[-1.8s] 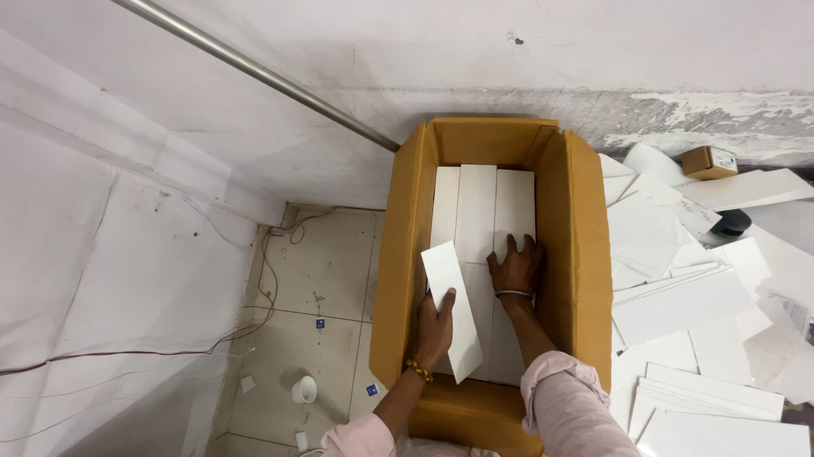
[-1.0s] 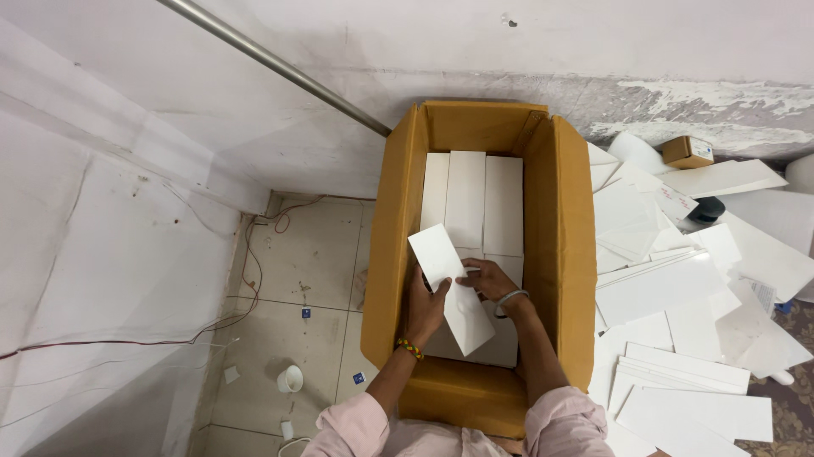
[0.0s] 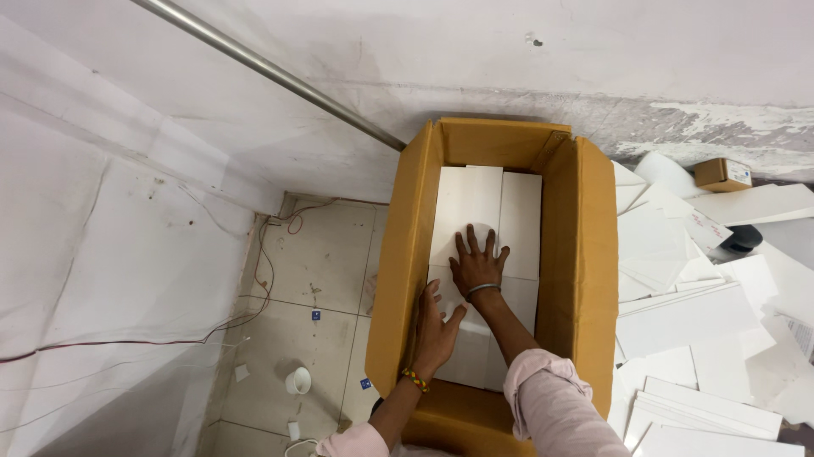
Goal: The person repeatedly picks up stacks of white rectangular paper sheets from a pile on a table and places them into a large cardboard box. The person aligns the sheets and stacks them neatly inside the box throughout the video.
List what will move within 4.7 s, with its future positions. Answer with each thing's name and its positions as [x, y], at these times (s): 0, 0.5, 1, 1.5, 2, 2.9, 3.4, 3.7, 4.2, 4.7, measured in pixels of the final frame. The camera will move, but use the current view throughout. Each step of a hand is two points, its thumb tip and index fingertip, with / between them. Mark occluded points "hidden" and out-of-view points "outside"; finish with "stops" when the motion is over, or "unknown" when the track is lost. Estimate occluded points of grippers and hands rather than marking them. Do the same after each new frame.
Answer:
small stack of white sheets: [684, 320] [684, 320] [684, 320] [689, 330] [675, 342] [439, 307] [443, 311] [450, 313] [459, 319] [458, 317]
white rectangular sheet: hidden hidden hidden hidden hidden hidden hidden hidden [480, 319] [517, 237]
left hand: [464, 306]/[438, 281] [481, 323]/[465, 295] [609, 411]/[577, 333] [605, 408]/[574, 329] [579, 372]/[571, 307] [450, 305]/[444, 289] [442, 303]/[450, 297] [433, 299]/[457, 298] [464, 316]/[462, 302] [463, 312]/[455, 302]
right hand: [453, 261]/[460, 234] [591, 279]/[592, 260] [645, 307]/[708, 348] [647, 325]/[716, 357] [632, 382]/[689, 322] [507, 244]/[530, 216] [471, 261]/[480, 230] [473, 257]/[479, 227] [475, 303]/[480, 274] [497, 256]/[513, 227]

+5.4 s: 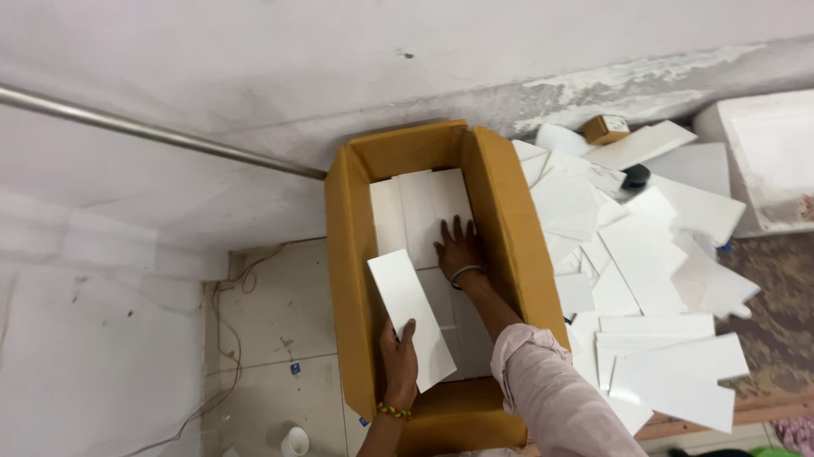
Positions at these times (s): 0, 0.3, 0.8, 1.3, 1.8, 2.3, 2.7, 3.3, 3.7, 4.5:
small stack of white sheets: [412, 319] [414, 314] [429, 275] [403, 237] [406, 224] [392, 223] stops
left hand: [413, 320]/[406, 310] [418, 320]/[415, 302] [434, 311]/[411, 285] [437, 317]/[418, 291] [443, 324]/[427, 297] [439, 330]/[430, 313] [494, 356]/[490, 339] [608, 370]/[607, 350] [597, 361]/[595, 343] [594, 359]/[586, 335]
right hand: [437, 244]/[445, 221] [430, 291]/[428, 277] [449, 304]/[450, 275] [414, 301]/[414, 265] [410, 276]/[407, 246] [421, 286]/[411, 253] [616, 395]/[625, 384] [676, 318]/[738, 308] [686, 295]/[722, 285] [628, 264]/[672, 231]

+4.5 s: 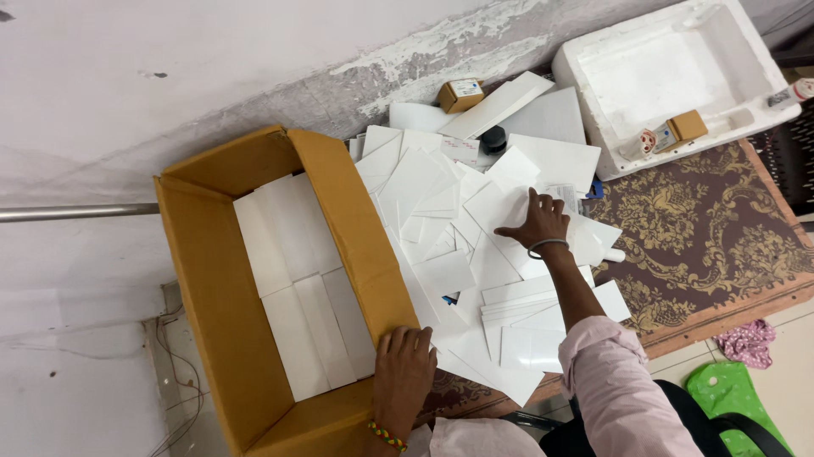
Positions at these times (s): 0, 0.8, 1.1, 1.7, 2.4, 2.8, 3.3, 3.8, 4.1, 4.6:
large stack of white sheets: [421, 193] [421, 193] [414, 176] [404, 178] [496, 209] [571, 229] [563, 225] [382, 296] [344, 311] [305, 357]
left hand: [436, 351]/[426, 329] [437, 350]/[429, 330] [437, 347]/[429, 333] [428, 333]/[421, 326] [434, 342]/[421, 330] [434, 346]/[421, 329] [441, 356]/[416, 317] [451, 325]/[453, 301] [380, 308]/[396, 282] [297, 351]/[332, 292]
right hand: [498, 234]/[534, 191] [421, 175]/[454, 159] [421, 175]/[442, 147] [416, 181]/[427, 170] [545, 202]/[556, 195] [636, 237]/[640, 229] [618, 253]/[621, 240] [469, 310]/[465, 304] [431, 339]/[434, 325] [397, 368]/[406, 360]

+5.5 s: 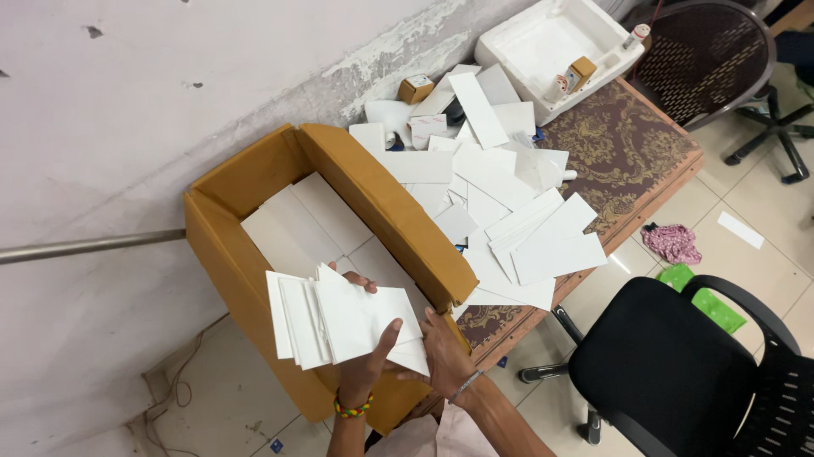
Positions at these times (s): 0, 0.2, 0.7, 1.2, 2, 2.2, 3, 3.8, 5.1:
large stack of white sheets: [346, 320] [338, 329] [352, 299] [354, 313] [303, 327] [291, 335] [248, 365] [275, 346] [309, 332]
white rectangular sheet: hidden hidden hidden hidden hidden [323, 310] [347, 284] [379, 287] [381, 284]
left hand: [402, 327]/[343, 277] [389, 332]/[347, 278] [391, 320]/[368, 277] [382, 347]/[374, 317] [307, 329]/[321, 306] [293, 331]/[299, 318] [245, 355]/[264, 329] [280, 349]/[283, 334] [319, 331]/[311, 322]
right hand: [432, 308]/[398, 322] [440, 302]/[399, 317] [434, 275]/[391, 287] [417, 273]/[393, 295] [354, 341]/[357, 337] [357, 316]/[356, 310] [376, 305]/[369, 274] [378, 310]/[373, 288] [376, 304]/[375, 292]

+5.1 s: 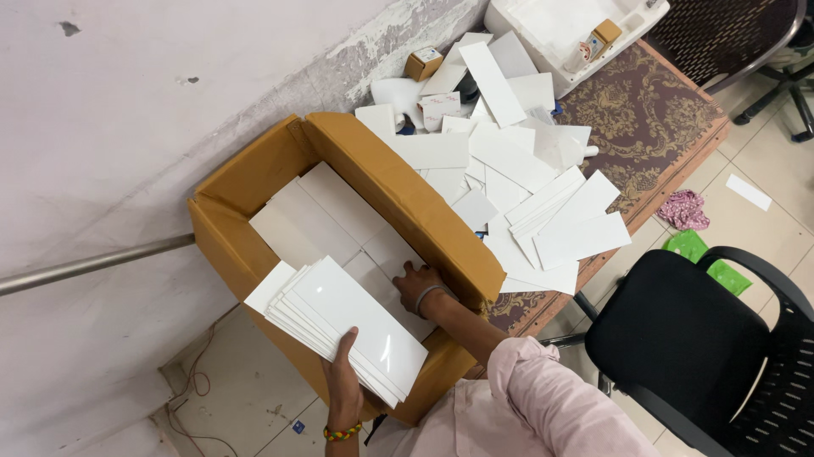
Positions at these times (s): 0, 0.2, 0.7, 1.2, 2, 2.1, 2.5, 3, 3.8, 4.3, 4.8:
large stack of white sheets: [341, 330] [338, 330] [324, 336] [313, 345] [315, 347] [316, 346] [312, 343] [306, 340] [310, 348] [308, 348] [321, 339]
white rectangular sheet: hidden hidden [378, 271] [369, 291] [368, 302] [368, 303] [359, 307] stops
white rectangular sheet: hidden hidden hidden hidden hidden hidden hidden [363, 271] [355, 316] [353, 314] hidden
left hand: [352, 330]/[340, 318] [353, 326]/[339, 317] [344, 330]/[340, 322] [319, 341]/[307, 329] [315, 351]/[317, 334] [316, 350]/[320, 336] [316, 342]/[314, 329] [318, 335]/[325, 322] [305, 355]/[311, 326] [300, 358]/[317, 323] [318, 344]/[326, 327]
right hand: [404, 295]/[401, 282] [367, 283]/[368, 289] [387, 263]/[384, 243] [382, 308]/[355, 280] [390, 333]/[380, 318] [389, 331]/[379, 317] [349, 305]/[347, 309] [369, 279]/[372, 260] [388, 351]/[367, 329] [385, 335]/[388, 323] [367, 311]/[370, 308]

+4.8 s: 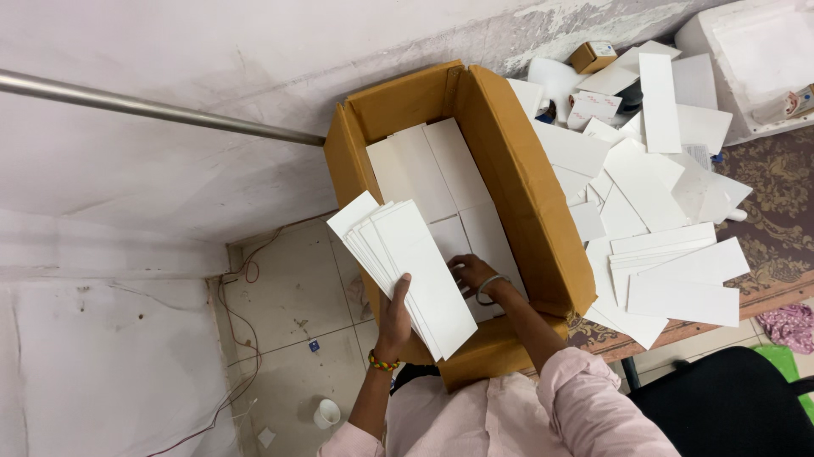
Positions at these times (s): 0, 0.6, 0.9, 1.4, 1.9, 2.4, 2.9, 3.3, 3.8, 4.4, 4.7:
large stack of white sheets: [407, 275] [408, 268] [411, 269] [418, 270] [433, 273] [431, 258] [430, 259] [430, 259] [430, 260] [434, 257] [437, 256]
white rectangular sheet: hidden [461, 233] [458, 192] [457, 164] [453, 161] stops
white rectangular sheet: hidden hidden hidden hidden hidden [461, 251] [422, 171] [421, 169] stops
left hand: [406, 278]/[413, 267] [419, 265]/[419, 264] [421, 266]/[424, 267] [426, 271]/[434, 268] [435, 271]/[446, 279] [439, 250]/[431, 245] [435, 246]/[439, 251] [434, 246]/[442, 253] [432, 247]/[442, 257] [436, 248]/[437, 261] [439, 248]/[436, 250]
right hand: [447, 272]/[447, 271] [466, 227]/[468, 224] [462, 205]/[472, 180] [454, 219]/[462, 186] [451, 195]/[457, 172] [470, 248]/[468, 237] [456, 188]/[451, 161] [438, 222]/[432, 198] [459, 214]/[433, 193] [444, 203]/[440, 186] [451, 247]/[449, 242]

